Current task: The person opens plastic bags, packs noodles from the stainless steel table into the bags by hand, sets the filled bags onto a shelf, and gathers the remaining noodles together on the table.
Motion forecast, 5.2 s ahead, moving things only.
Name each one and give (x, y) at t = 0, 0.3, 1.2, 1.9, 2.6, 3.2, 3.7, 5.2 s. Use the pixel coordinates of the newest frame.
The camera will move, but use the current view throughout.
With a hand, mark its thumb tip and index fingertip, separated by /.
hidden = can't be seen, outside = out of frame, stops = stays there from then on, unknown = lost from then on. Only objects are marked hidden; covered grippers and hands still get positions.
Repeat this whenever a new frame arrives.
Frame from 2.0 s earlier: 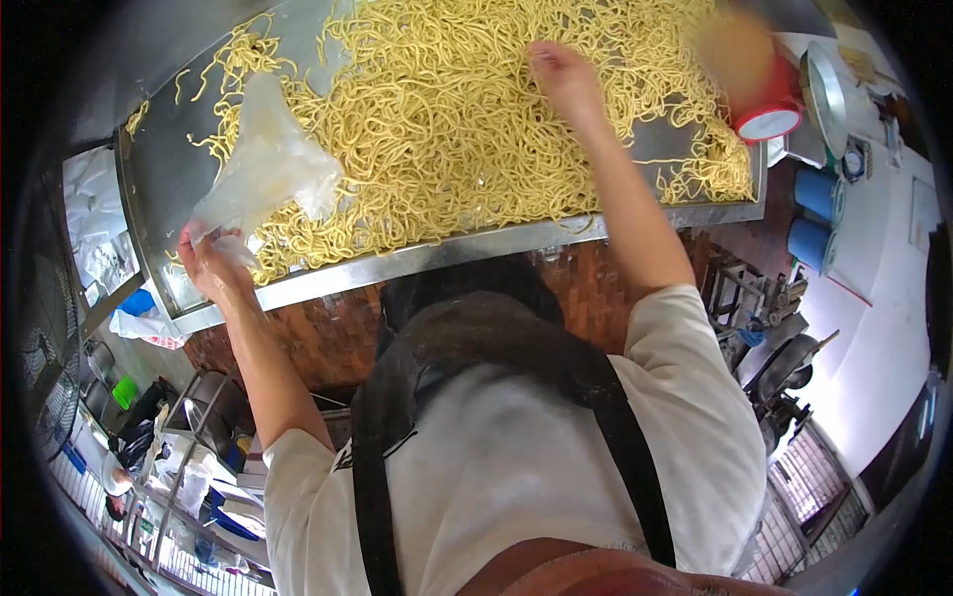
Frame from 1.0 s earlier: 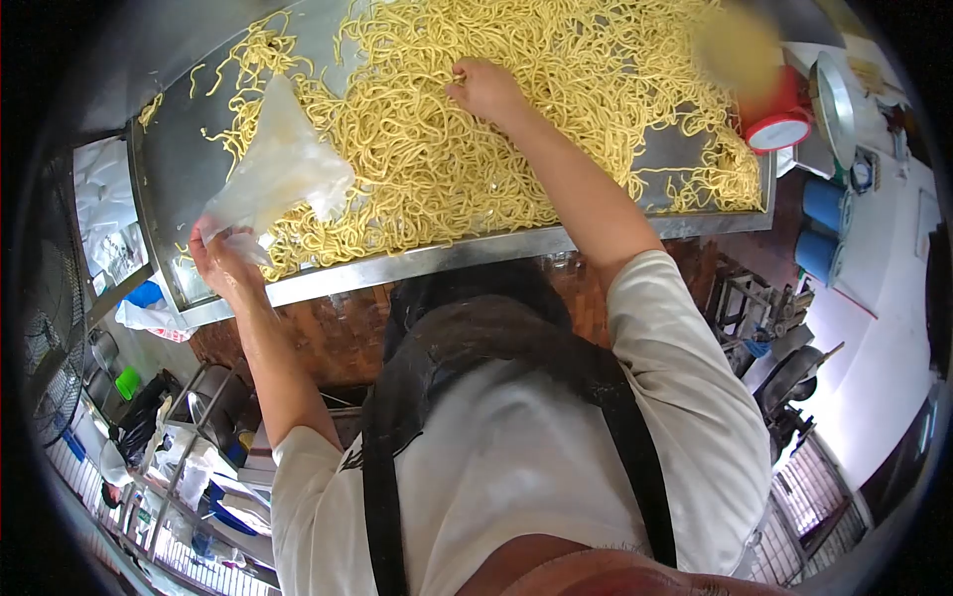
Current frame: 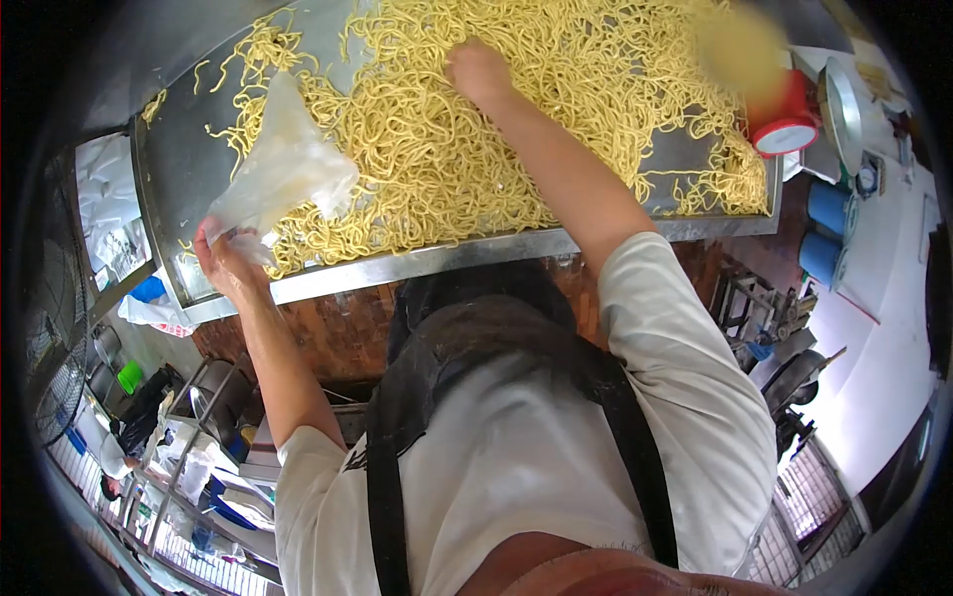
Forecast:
clear plastic bag: (284, 161) (278, 165) (344, 17) (354, 113) (327, 116) (324, 124) (335, 117) (341, 118)
bunch of yellow noodles: (450, 116) (444, 118) (608, 107) (361, 79) (431, 138) stops
left hand: (219, 225)/(209, 219) (214, 236)/(203, 228) (270, 46)/(277, 34) (419, 187)/(414, 170) (298, 194)/(309, 194) (296, 198)/(292, 187) (287, 198)/(298, 193) (302, 198)/(304, 190)
right hand: (453, 66)/(456, 61) (499, 32)/(511, 19) (637, 112)/(636, 89) (365, 55)/(354, 53) (544, 156)/(542, 130) (610, 147)/(609, 123) (503, 128)/(492, 102) (548, 92)/(545, 83)

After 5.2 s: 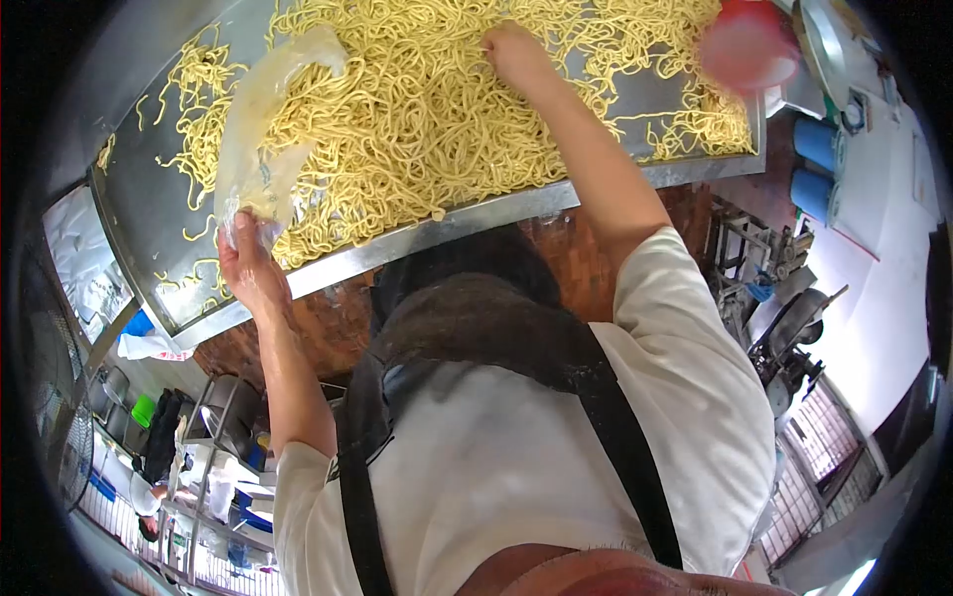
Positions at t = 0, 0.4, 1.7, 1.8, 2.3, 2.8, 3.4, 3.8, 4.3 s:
clear plastic bag: (265, 125) (262, 128) (262, 128) (262, 129) (258, 133) (258, 129) (252, 134) (249, 141) (248, 146)
bunch of yellow noodles: (372, 122) (372, 122) (372, 122) (372, 122) (372, 122) (372, 122) (372, 122) (366, 139) (351, 137)
left hand: (241, 215)/(243, 206) (240, 218)/(243, 208) (240, 219)/(244, 208) (240, 221)/(243, 208) (238, 225)/(242, 213) (237, 217)/(241, 204) (228, 226)/(237, 217) (233, 227)/(255, 215) (229, 234)/(245, 223)
right hand: (490, 49)/(485, 41) outside outside (532, 60)/(513, 47) (520, 64)/(511, 41) outside (482, 150)/(471, 110) (415, 135)/(387, 106) (509, 99)/(500, 60)

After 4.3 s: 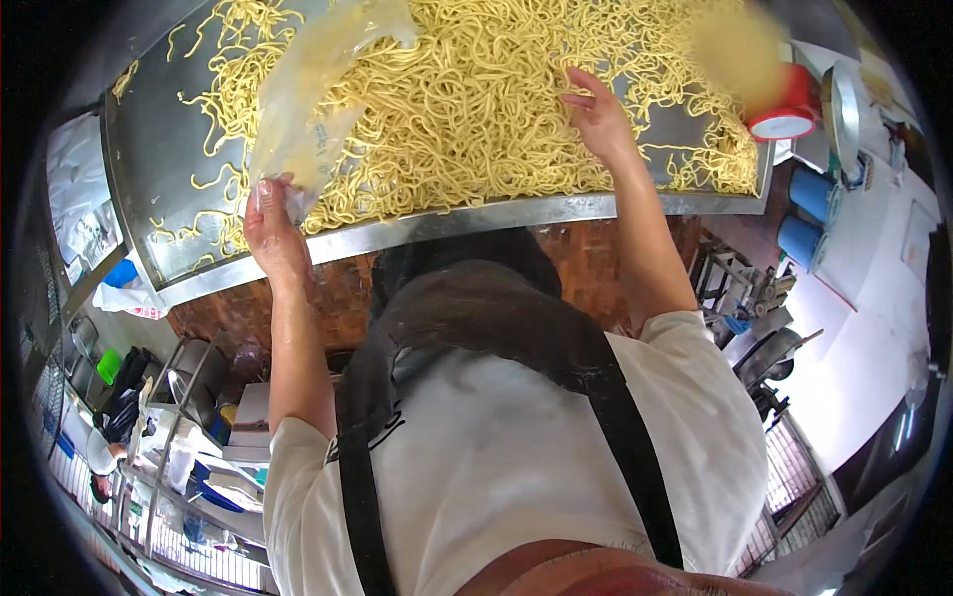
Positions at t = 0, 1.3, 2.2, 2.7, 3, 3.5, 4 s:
clear plastic bag: (307, 92) (308, 103) (310, 97) (318, 81) (322, 101) (269, 113) (273, 104)
bunch of yellow noodles: (417, 104) (417, 104) (417, 104) (401, 89) (318, 93) (315, 110) (315, 110)
left hand: (265, 182)/(283, 174) (269, 184)/(288, 175) (268, 179)/(287, 172) (315, 161)/(324, 158) (386, 197)/(382, 173) (264, 197)/(242, 174) (280, 194)/(259, 172)
right hand: (567, 109)/(566, 71) (583, 57)/(578, 48) (569, 110)/(573, 86) (433, 97)/(412, 66) (301, 86)/(291, 65) (534, 122)/(527, 84) (474, 15)/outside

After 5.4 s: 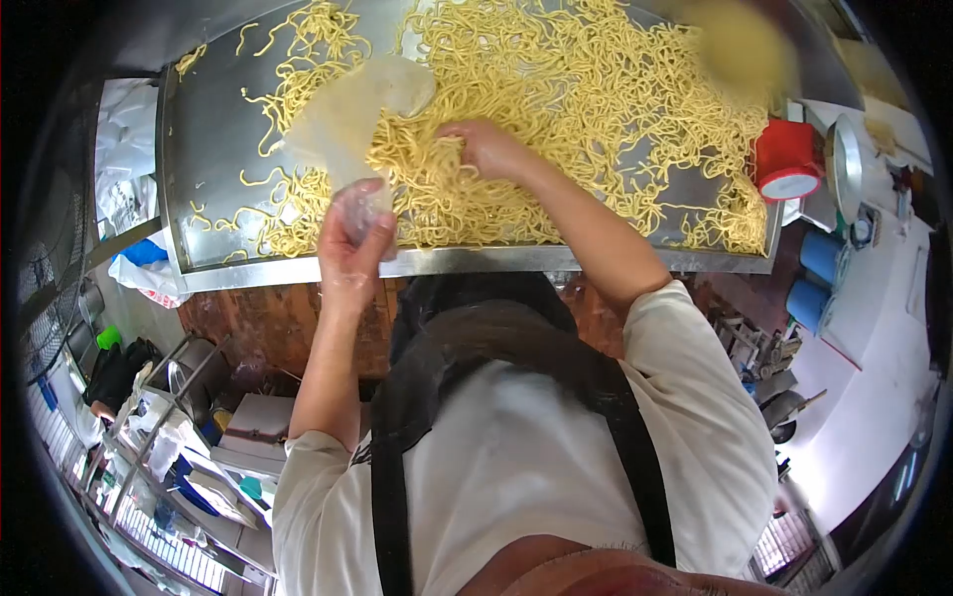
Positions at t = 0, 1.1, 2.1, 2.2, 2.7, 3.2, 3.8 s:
clear plastic bag: (351, 127) (330, 147) (336, 150) (338, 150) (332, 154) (337, 147) (340, 150)
bunch of yellow noodles: (417, 152) (390, 160) (370, 154) stops
left hand: (390, 214)/(376, 185) (343, 221)/(323, 193) (318, 208)/(310, 189) stops
right hand: (458, 161)/(434, 137) (463, 185)/(445, 163) (540, 212)/(533, 180) (513, 192)/(509, 163) (531, 198)/(532, 167) (522, 194)/(519, 173) (511, 167)/(511, 137)

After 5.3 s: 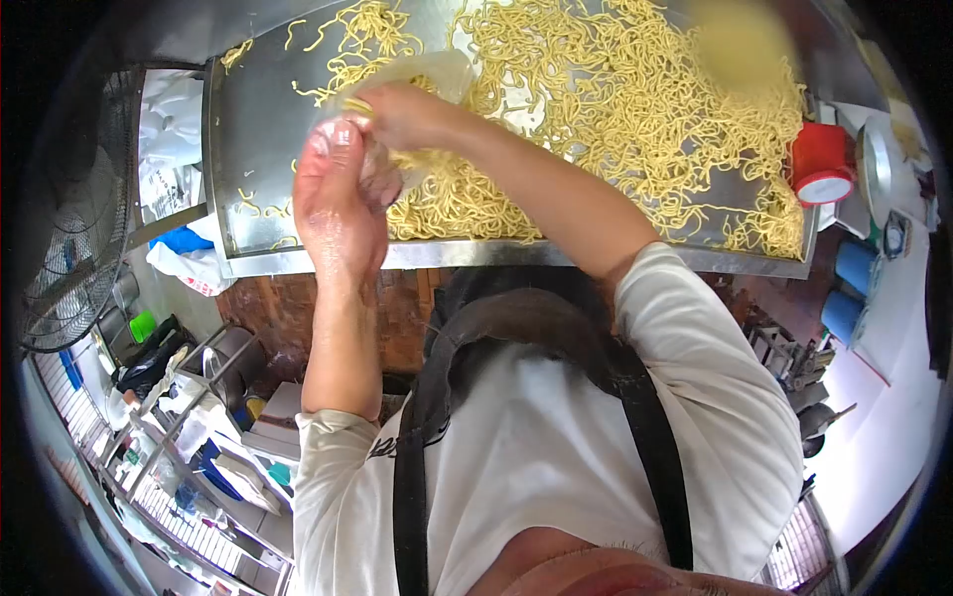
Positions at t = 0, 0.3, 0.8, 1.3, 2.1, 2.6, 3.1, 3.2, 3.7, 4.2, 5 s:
clear plastic bag: (408, 125) (386, 138) (394, 138) (377, 137) (334, 195) (332, 203) (422, 195) (491, 205) (735, 236) (734, 253) (738, 249)
bunch of yellow noodles: (410, 152) (388, 144) (382, 150) (378, 128) (337, 197) (333, 210) (427, 205) (512, 221) (748, 247) (704, 236) (750, 265)
left hand: (353, 126)/(365, 124) (336, 149)/(336, 146) (333, 163)/(338, 155) (313, 178)/(319, 168) (282, 195)/(291, 189) (277, 216)/(286, 207) (314, 203)/(328, 191) (361, 202)/(375, 185) (702, 233)/(703, 220) (704, 249)/(705, 233) (707, 254)/(707, 232)
right hand: (371, 131)/(352, 113) (443, 174)/(430, 125) (411, 161)/(393, 126) (346, 175)/(331, 151) (364, 179)/(360, 147) (342, 186)/(335, 172) (517, 134)/(512, 128) (581, 146)/(569, 144) (774, 216)/(769, 203) (679, 226)/(679, 222) (668, 239)/(675, 235)

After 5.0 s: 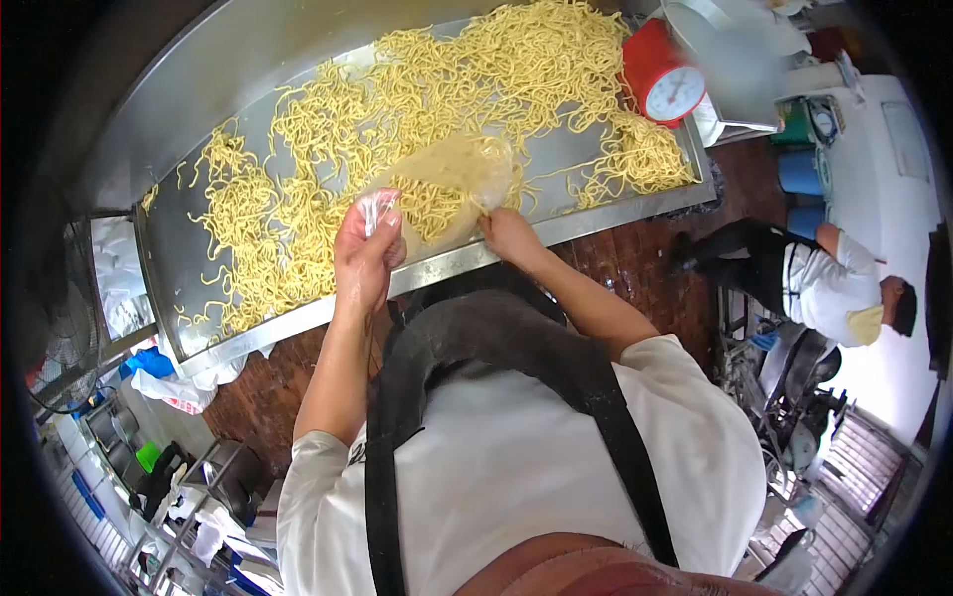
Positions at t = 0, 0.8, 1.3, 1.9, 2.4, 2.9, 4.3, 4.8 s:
clear plastic bag: (444, 191) (460, 189) (705, 79) (782, 74) (774, 72) (795, 135) (469, 189) (468, 195)
bunch of yellow noodles: (439, 197) (457, 189) (708, 90) (784, 77) (776, 73) (799, 136) (469, 210) (475, 208)
left hand: (394, 214)/(395, 196) (401, 196)/(403, 181) outside outside (783, 2)/outside unknown
right hand: (475, 226)/(489, 219) (528, 155)/(535, 133) (810, 33)/(792, 7) (844, 87)/(840, 78) (822, 72)/(816, 69) (866, 91)/(859, 75) (462, 238)/(480, 181) (458, 193)/(451, 176)

